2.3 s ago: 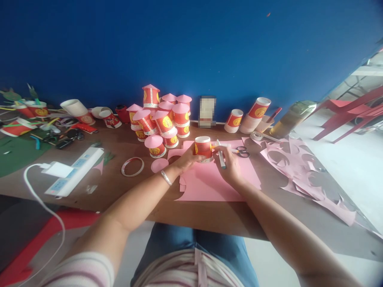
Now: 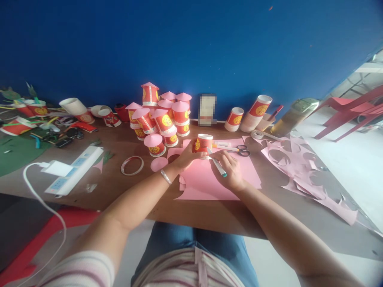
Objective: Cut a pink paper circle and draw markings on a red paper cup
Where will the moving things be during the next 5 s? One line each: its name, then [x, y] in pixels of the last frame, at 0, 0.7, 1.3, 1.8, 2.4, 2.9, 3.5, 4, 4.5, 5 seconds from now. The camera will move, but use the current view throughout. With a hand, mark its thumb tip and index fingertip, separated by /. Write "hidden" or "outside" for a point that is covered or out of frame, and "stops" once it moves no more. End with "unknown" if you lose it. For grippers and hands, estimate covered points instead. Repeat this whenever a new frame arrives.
white pen-like tool with teal end: [218, 167] [218, 167] [223, 154] [221, 150] [210, 164] [215, 160] [215, 160] [219, 162] [219, 163] [217, 166]
left hand: [209, 153]/[205, 143] [208, 154]/[205, 146] [208, 152]/[209, 142] [205, 149]/[208, 142] [209, 150]/[210, 148] [208, 149]/[210, 150] [210, 151]/[210, 149] [211, 154]/[208, 147] [213, 154]/[208, 150] [213, 158]/[207, 145]
right hand: [213, 160]/[208, 158] [212, 161]/[207, 159] [219, 153]/[214, 148] [217, 154]/[214, 146] [212, 162]/[204, 161] [217, 159]/[206, 158] [213, 158]/[205, 155] [213, 160]/[207, 152] [215, 160]/[210, 158] [212, 162]/[208, 161]

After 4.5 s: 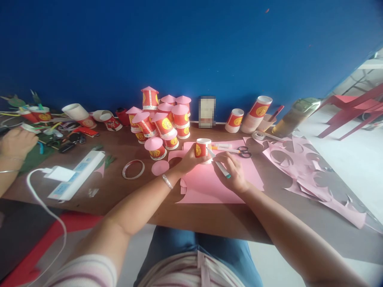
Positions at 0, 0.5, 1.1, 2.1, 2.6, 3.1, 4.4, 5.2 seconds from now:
white pen-like tool with teal end: [220, 166] [218, 168] [217, 167] [223, 163] [221, 166] [215, 172] [213, 171] [216, 169]
right hand: [215, 162]/[211, 161] [213, 165]/[209, 164] [215, 163]/[211, 164] [220, 158]/[216, 161] [219, 163]/[217, 167] [212, 168]/[207, 168] [210, 167]/[207, 169] [215, 164]/[211, 167]

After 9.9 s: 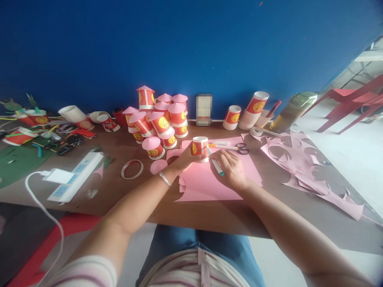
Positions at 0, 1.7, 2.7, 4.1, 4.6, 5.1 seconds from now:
white pen-like tool with teal end: [215, 164] [211, 170] [213, 168] [211, 169] [215, 167] [211, 170]
right hand: [216, 160]/[210, 162] [208, 168]/[202, 168] [211, 164]/[205, 165] [209, 165]/[204, 166] [213, 161]/[208, 163] [210, 165]/[203, 166]

